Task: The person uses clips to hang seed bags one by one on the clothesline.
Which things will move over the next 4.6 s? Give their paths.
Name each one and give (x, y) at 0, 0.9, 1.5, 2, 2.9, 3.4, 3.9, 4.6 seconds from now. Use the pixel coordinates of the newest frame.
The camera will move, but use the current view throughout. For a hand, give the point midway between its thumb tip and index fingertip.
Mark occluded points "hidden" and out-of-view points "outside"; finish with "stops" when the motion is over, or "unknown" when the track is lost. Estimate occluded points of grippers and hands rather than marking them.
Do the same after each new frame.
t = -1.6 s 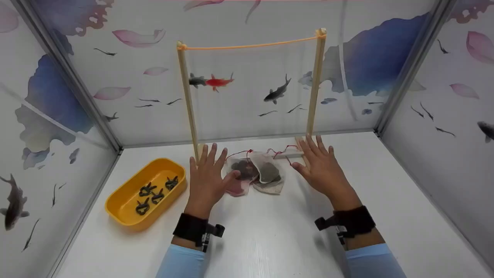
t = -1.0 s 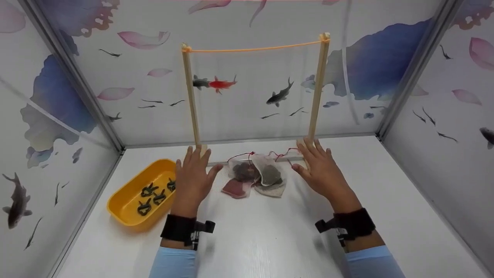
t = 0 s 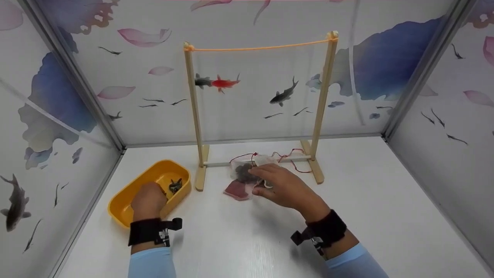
mesh bag of green seeds: (262, 161) (262, 161) (262, 161) (262, 161) (262, 161) (262, 161) (262, 161) (274, 176)
dark green clip: hidden hidden (170, 174) (235, 162) (258, 171) (262, 171) (264, 169) (276, 160)
left hand: (167, 201) (166, 199) (179, 178) (240, 169) (268, 179) (263, 172) (260, 171) (262, 167)
right hand: (255, 182) (259, 182) (264, 179) (268, 170) (263, 178) (267, 174) (274, 171) (286, 161)

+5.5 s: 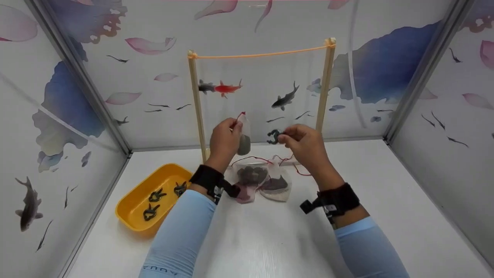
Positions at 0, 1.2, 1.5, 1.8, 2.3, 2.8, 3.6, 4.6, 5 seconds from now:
mesh bag of green seeds: (243, 139) (227, 93) (232, 96) (232, 102) (244, 111) stops
dark green clip: (274, 137) (240, 59) (240, 65) (242, 70) (241, 85) stops
dark green clip: (157, 195) (157, 195) (157, 195) (157, 195) (157, 195) (157, 195) hidden (165, 193) (169, 195)
left hand: (247, 125) (235, 71) (238, 72) (239, 80) (241, 104) (211, 151) (175, 193) (169, 201) (169, 201)
right hand: (284, 137) (247, 53) (245, 59) (246, 68) (269, 91) (299, 138) (255, 188) (251, 195) (254, 192)

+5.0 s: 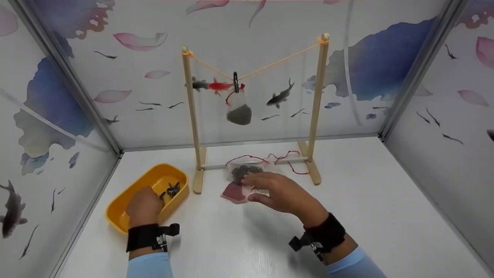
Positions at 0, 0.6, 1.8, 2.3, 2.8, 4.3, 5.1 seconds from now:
mesh bag of dark brown seeds: (245, 171) (245, 171) (245, 171) (248, 173) (247, 172) (212, 137) (217, 101)
dark green clip: (162, 196) (162, 176) (263, 173) (273, 166) (272, 167) (274, 143) (230, 68)
left hand: (162, 202) (172, 181) (267, 177) (243, 177) (238, 175) (211, 123) (219, 78)
right hand: (249, 192) (256, 183) (268, 170) (277, 166) (277, 166) (282, 139) (236, 63)

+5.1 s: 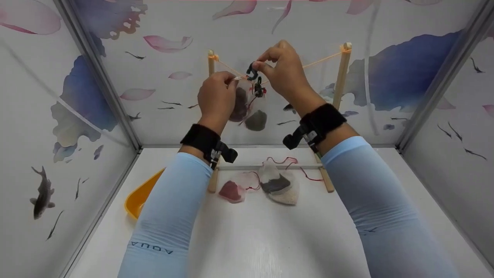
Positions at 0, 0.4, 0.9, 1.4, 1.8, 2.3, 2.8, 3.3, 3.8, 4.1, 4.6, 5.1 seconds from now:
mesh bag of dark brown seeds: (239, 103) (241, 101) (242, 115) stops
dark green clip: (252, 72) (248, 79) (250, 88) stops
dark green clip: (166, 208) (166, 208) (166, 208) (166, 208) (168, 206) (172, 203) (175, 201) (206, 167) (261, 173) (266, 175) (270, 176) (284, 166)
left hand: (241, 82) (244, 82) (245, 98) (229, 146) (189, 184) (173, 205) (175, 197) (212, 167) (265, 174) (271, 178) (273, 179) (245, 176)
right hand: (259, 68) (251, 73) (263, 81) (304, 126) (293, 154) (267, 184) (267, 186) (274, 176) (272, 175) (271, 178) (274, 177) (289, 166)

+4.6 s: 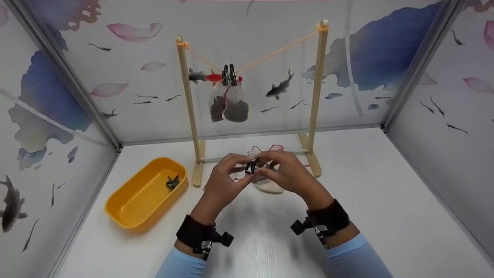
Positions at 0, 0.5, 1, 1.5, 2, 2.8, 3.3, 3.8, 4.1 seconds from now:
mesh bag of red seeds: hidden (229, 177) (229, 181) (225, 185) (218, 172) (201, 136) (201, 92) (212, 88) (213, 89)
dark green clip: (252, 166) (266, 155) (266, 155) (267, 156) (268, 155) (267, 134) (236, 64) (217, 61) (215, 67)
left hand: (257, 169) (231, 167) (229, 180) (225, 169) (216, 159) (196, 124) (198, 80) (214, 73) (215, 73)
right hand: (258, 166) (273, 154) (274, 155) (275, 155) (275, 153) (278, 128) (248, 60) (225, 53) (222, 58)

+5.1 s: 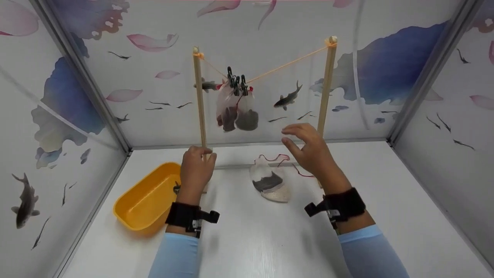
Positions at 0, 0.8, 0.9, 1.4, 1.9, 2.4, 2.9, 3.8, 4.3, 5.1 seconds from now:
dark green clip: (177, 188) hidden hidden hidden hidden (175, 188) (175, 188) (255, 167) (264, 175) (275, 167)
left hand: (217, 153) (200, 185) (200, 188) (193, 183) (185, 191) (178, 199) (179, 197) (256, 162) (266, 171) (257, 171)
right hand: (284, 137) (245, 193) (245, 194) (248, 191) (250, 188) (251, 188) (252, 187) (272, 165) (271, 174) (283, 168)

